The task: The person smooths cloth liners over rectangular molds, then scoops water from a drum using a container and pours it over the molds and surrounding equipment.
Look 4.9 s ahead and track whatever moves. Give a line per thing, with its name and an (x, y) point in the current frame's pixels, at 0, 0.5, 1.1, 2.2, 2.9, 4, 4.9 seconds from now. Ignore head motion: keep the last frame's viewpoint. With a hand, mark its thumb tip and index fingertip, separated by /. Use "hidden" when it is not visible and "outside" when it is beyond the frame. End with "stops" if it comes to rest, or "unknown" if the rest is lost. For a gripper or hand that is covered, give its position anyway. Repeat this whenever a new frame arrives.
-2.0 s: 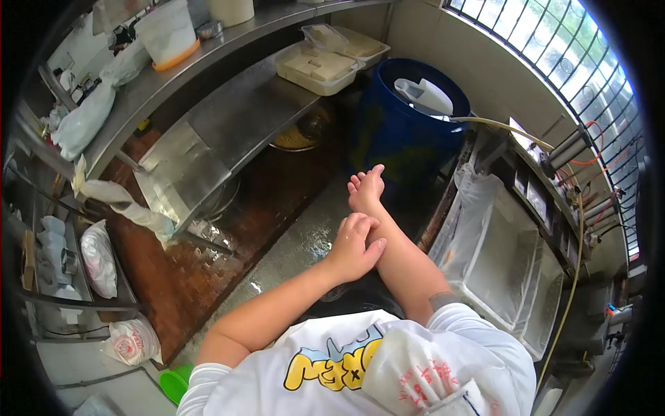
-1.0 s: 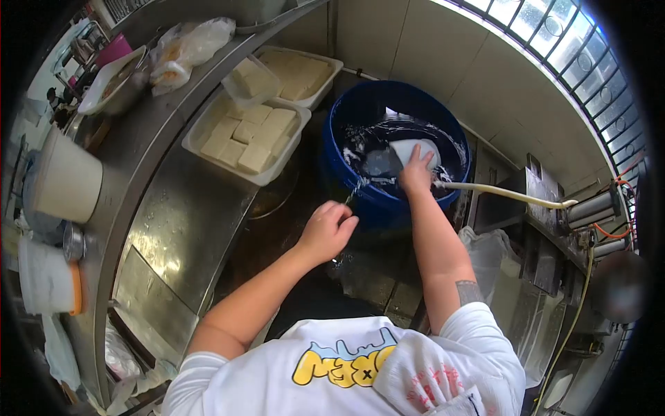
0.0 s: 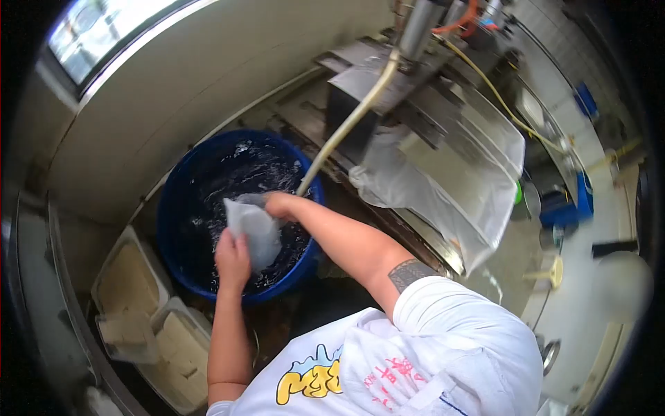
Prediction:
white plastic jug scoop: (253, 231) (410, 177) (500, 223) (579, 162) (578, 265) (595, 209) (569, 208)
left hand: (242, 232)/(237, 228) (475, 166)/(492, 132) (537, 180)/(537, 158) (588, 155)/(586, 141) (581, 266)/(578, 265) (579, 182)/(577, 183) (581, 176)/(579, 173)
right hand: (263, 214)/(260, 212) (436, 134)/(417, 132) (480, 321)/(474, 324) (544, 292)/(542, 292) (575, 270)/(575, 271) (597, 217)/(597, 217) (567, 206)/(568, 204)

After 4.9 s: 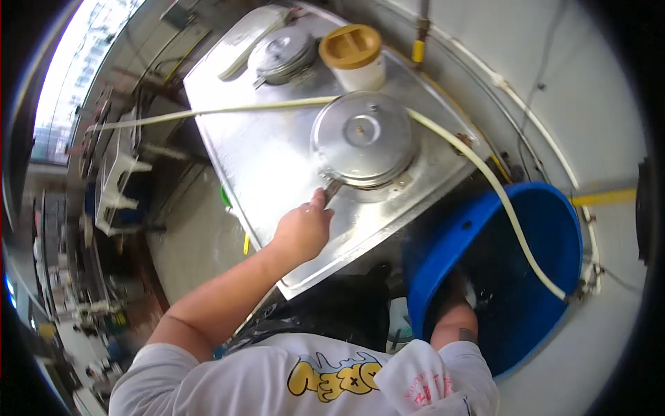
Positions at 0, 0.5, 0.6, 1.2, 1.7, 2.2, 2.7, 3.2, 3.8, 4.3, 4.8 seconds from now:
white plastic jug scoop: (468, 292) (479, 261) (477, 269) (237, 368) (165, 314) (476, 337) hidden hidden hidden (227, 182) (137, 220)
left hand: (329, 211)/(315, 192) (315, 210)/(311, 200) (313, 212)/(311, 202) (276, 286)/(285, 277) (195, 174)/(208, 169) (328, 230)/(318, 210) (325, 210)/(315, 202) (317, 211)/(313, 201) (213, 310)/(215, 307) (166, 323)/(167, 318) (143, 323)/(146, 322)
right hand: (454, 283)/(468, 280) (469, 259)/(469, 258) (476, 267)/(478, 265) (258, 349)/(263, 321) (139, 240)/(149, 217) (475, 311)/(497, 297) (459, 294)/(467, 293) (460, 253)/(466, 254) (369, 256)/(400, 238) (218, 148)/(201, 125) (114, 211)/(116, 202)

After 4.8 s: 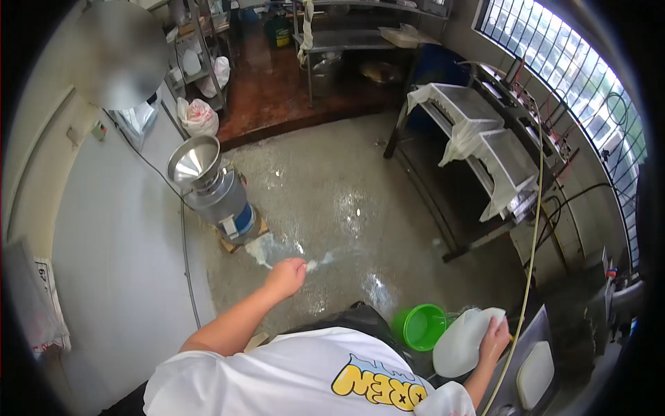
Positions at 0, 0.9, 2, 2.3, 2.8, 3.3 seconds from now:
white plastic jug scoop: (464, 342) (540, 152) (511, 98) (493, 83) (454, 16) (425, 18)
left hand: (307, 266)/(306, 262) (346, 123)/(343, 125) (380, 67)/(378, 68) (371, 62)/(370, 63) (356, 38)/(355, 40) (391, 49)/(395, 48)
right hand: (496, 317)/(501, 312) (545, 109)/(550, 123) (491, 85)/(494, 86) (489, 68)/(494, 66) (452, 9)/(467, 11) (413, 57)/(411, 64)

